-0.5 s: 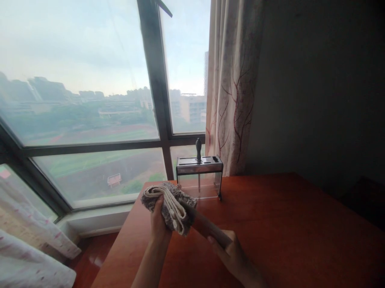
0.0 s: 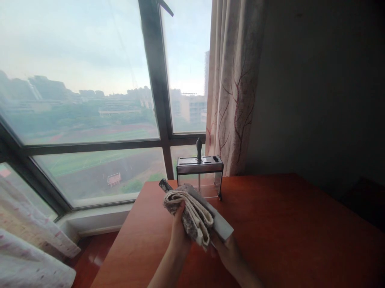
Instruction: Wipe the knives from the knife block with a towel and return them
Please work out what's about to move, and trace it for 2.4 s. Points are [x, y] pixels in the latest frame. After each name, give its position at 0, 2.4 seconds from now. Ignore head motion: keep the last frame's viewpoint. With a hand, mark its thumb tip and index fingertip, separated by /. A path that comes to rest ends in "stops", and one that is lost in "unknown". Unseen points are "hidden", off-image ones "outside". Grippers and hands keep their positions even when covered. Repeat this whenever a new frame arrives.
right hand: [211, 229]/[208, 232] [229, 221]/[226, 230]

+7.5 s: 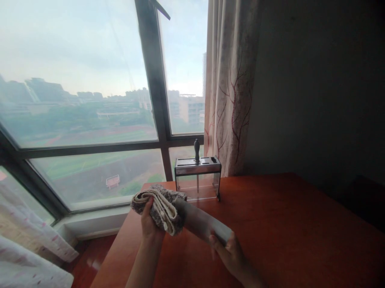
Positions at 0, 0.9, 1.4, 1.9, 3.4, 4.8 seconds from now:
folded grey patterned towel: [161, 209] [174, 210] [190, 217] [180, 213] [189, 219] [211, 233]
black-handled cleaver: [189, 215] [199, 213] [199, 204] [190, 202] [189, 193] [218, 184]
left hand: [155, 199]/[156, 193] [168, 200]/[174, 197] [188, 204]/[191, 201] [177, 201]/[180, 199] [187, 205]/[187, 201] [214, 228]/[215, 223]
right hand: [211, 237]/[211, 239] [214, 231]/[214, 235] [214, 227]/[210, 229] [211, 231]/[213, 253] [217, 232]/[216, 248] [205, 147]/[205, 139]

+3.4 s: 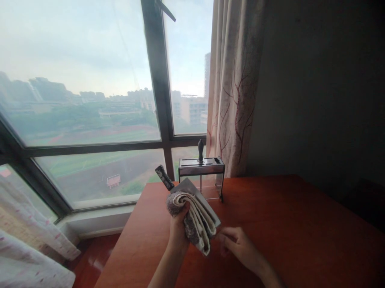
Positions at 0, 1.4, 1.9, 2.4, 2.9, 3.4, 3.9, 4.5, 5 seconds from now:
folded grey patterned towel: [192, 219] [215, 234] [206, 229] [206, 231] [207, 231] [206, 230] [206, 230] [206, 230] [206, 227]
black-handled cleaver: [191, 194] [221, 185] [203, 143] [191, 142] [190, 140] [188, 144] [187, 155] [186, 177] [187, 177]
left hand: [190, 205]/[191, 201] [218, 228]/[218, 224] [205, 213]/[204, 210] [204, 213]/[204, 211] [204, 213]/[204, 211] [204, 212]/[203, 211] [204, 212]/[204, 211] [204, 213]/[204, 210] [200, 210]/[203, 207]
right hand: [220, 232]/[219, 248] [210, 147]/[210, 139] [195, 110]/[194, 97] [182, 109]/[183, 96] [186, 106]/[189, 94] [180, 112]/[182, 102] [179, 125]/[181, 116] [180, 153]/[182, 147] [189, 144]/[188, 138]

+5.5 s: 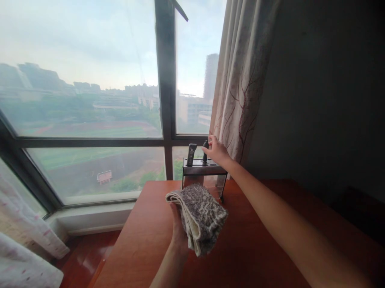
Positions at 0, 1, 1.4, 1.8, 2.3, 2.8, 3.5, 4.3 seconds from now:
folded grey patterned towel: [199, 216] [201, 218] [201, 219] [197, 217] [193, 215] [187, 213] [167, 208] [185, 209]
black-handled honing steel: [205, 164] [213, 131] [221, 118] [227, 177] [244, 176] [196, 205] [182, 225] [187, 220]
left hand: [176, 203]/[196, 196] [181, 202]/[203, 198] [179, 202]/[201, 196] [174, 202]/[198, 192] [171, 201]/[189, 190] [165, 202]/[185, 195] [145, 202]/[159, 188] [181, 199]/[187, 196]
right hand: [204, 148]/[208, 138] [215, 110]/[216, 99] [228, 85]/[227, 75] [233, 156]/[235, 143] [263, 154]/[269, 145] [221, 215]/[222, 213] [205, 235]/[200, 243] [206, 238]/[199, 233]

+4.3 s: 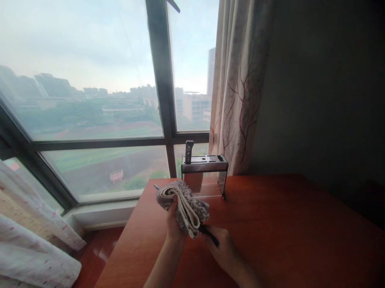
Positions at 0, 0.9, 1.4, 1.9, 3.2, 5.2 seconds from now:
folded grey patterned towel: [183, 206] [170, 200] [177, 213] [178, 206] hidden hidden
black-handled honing steel: [188, 217] [203, 211] [214, 212] [212, 209] [218, 213] [212, 208]
left hand: [179, 196]/[185, 194] [170, 193]/[168, 190] [176, 202]/[178, 199] [176, 195]/[176, 198] unknown
right hand: [204, 235]/[197, 230] [224, 220]/[223, 217] [241, 208]/[241, 211] [236, 210]/[238, 213] [247, 209]/[244, 213] [238, 213]/[234, 214]

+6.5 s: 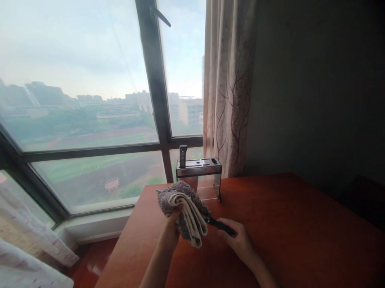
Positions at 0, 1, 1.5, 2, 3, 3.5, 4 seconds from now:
folded grey patterned towel: [184, 210] [185, 212] [186, 213] [177, 211] [172, 215] [182, 214] hidden
black-handled honing steel: [199, 214] [207, 212] [198, 215] [196, 215] [206, 211] [204, 212] [200, 212]
right hand: [219, 231]/[216, 222] [232, 219]/[228, 221] [219, 229]/[215, 225] [219, 232]/[215, 222] [232, 222]/[230, 215] [235, 215]/[225, 218] [221, 229]/[217, 221]

